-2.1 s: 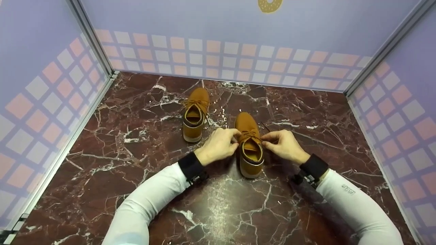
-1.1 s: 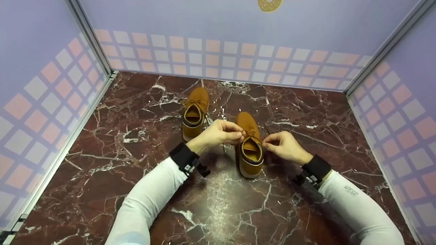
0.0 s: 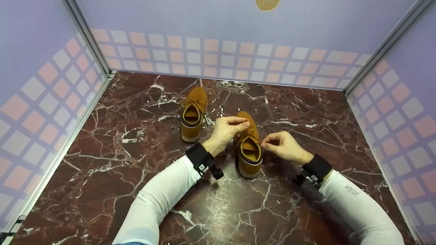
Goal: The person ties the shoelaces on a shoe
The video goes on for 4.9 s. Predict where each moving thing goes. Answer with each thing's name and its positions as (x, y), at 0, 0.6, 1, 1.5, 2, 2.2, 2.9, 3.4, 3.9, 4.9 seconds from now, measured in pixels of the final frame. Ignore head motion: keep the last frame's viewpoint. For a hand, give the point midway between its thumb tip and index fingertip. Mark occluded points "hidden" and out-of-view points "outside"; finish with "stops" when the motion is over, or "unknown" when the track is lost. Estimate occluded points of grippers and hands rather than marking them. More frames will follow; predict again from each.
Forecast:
brown shoelace: (250, 134) (251, 133) (253, 131) (254, 128) (251, 127) stops
right hand: (260, 144) (264, 135) (270, 119) (258, 98) (233, 98) (226, 109) (216, 99) (242, 111) (249, 119) (252, 121)

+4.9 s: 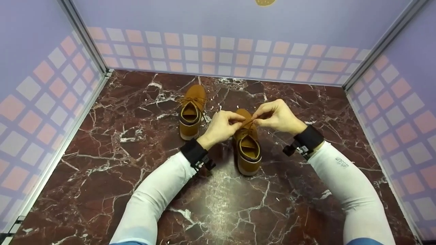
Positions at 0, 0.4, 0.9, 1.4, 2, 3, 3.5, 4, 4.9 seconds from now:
brown shoelace: (248, 125) (248, 127) (247, 128) (246, 129) (250, 129) (256, 129) (252, 128) (249, 126) (251, 132)
left hand: (242, 119) (241, 126) (237, 126) (229, 129) (250, 128) (258, 127) (264, 143) (245, 120) (247, 124)
right hand: (251, 118) (251, 121) (250, 121) (250, 121) (249, 121) (252, 121) (249, 117) (250, 118) (251, 137)

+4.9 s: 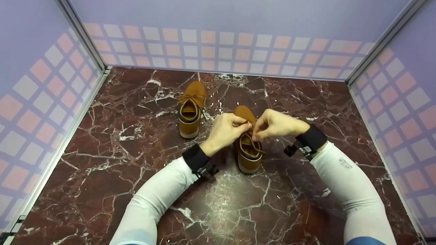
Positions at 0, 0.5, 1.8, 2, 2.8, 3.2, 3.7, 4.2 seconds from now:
right hand: (251, 135) (250, 134) (248, 124) (246, 123) (248, 125) (250, 127) (250, 117) unknown

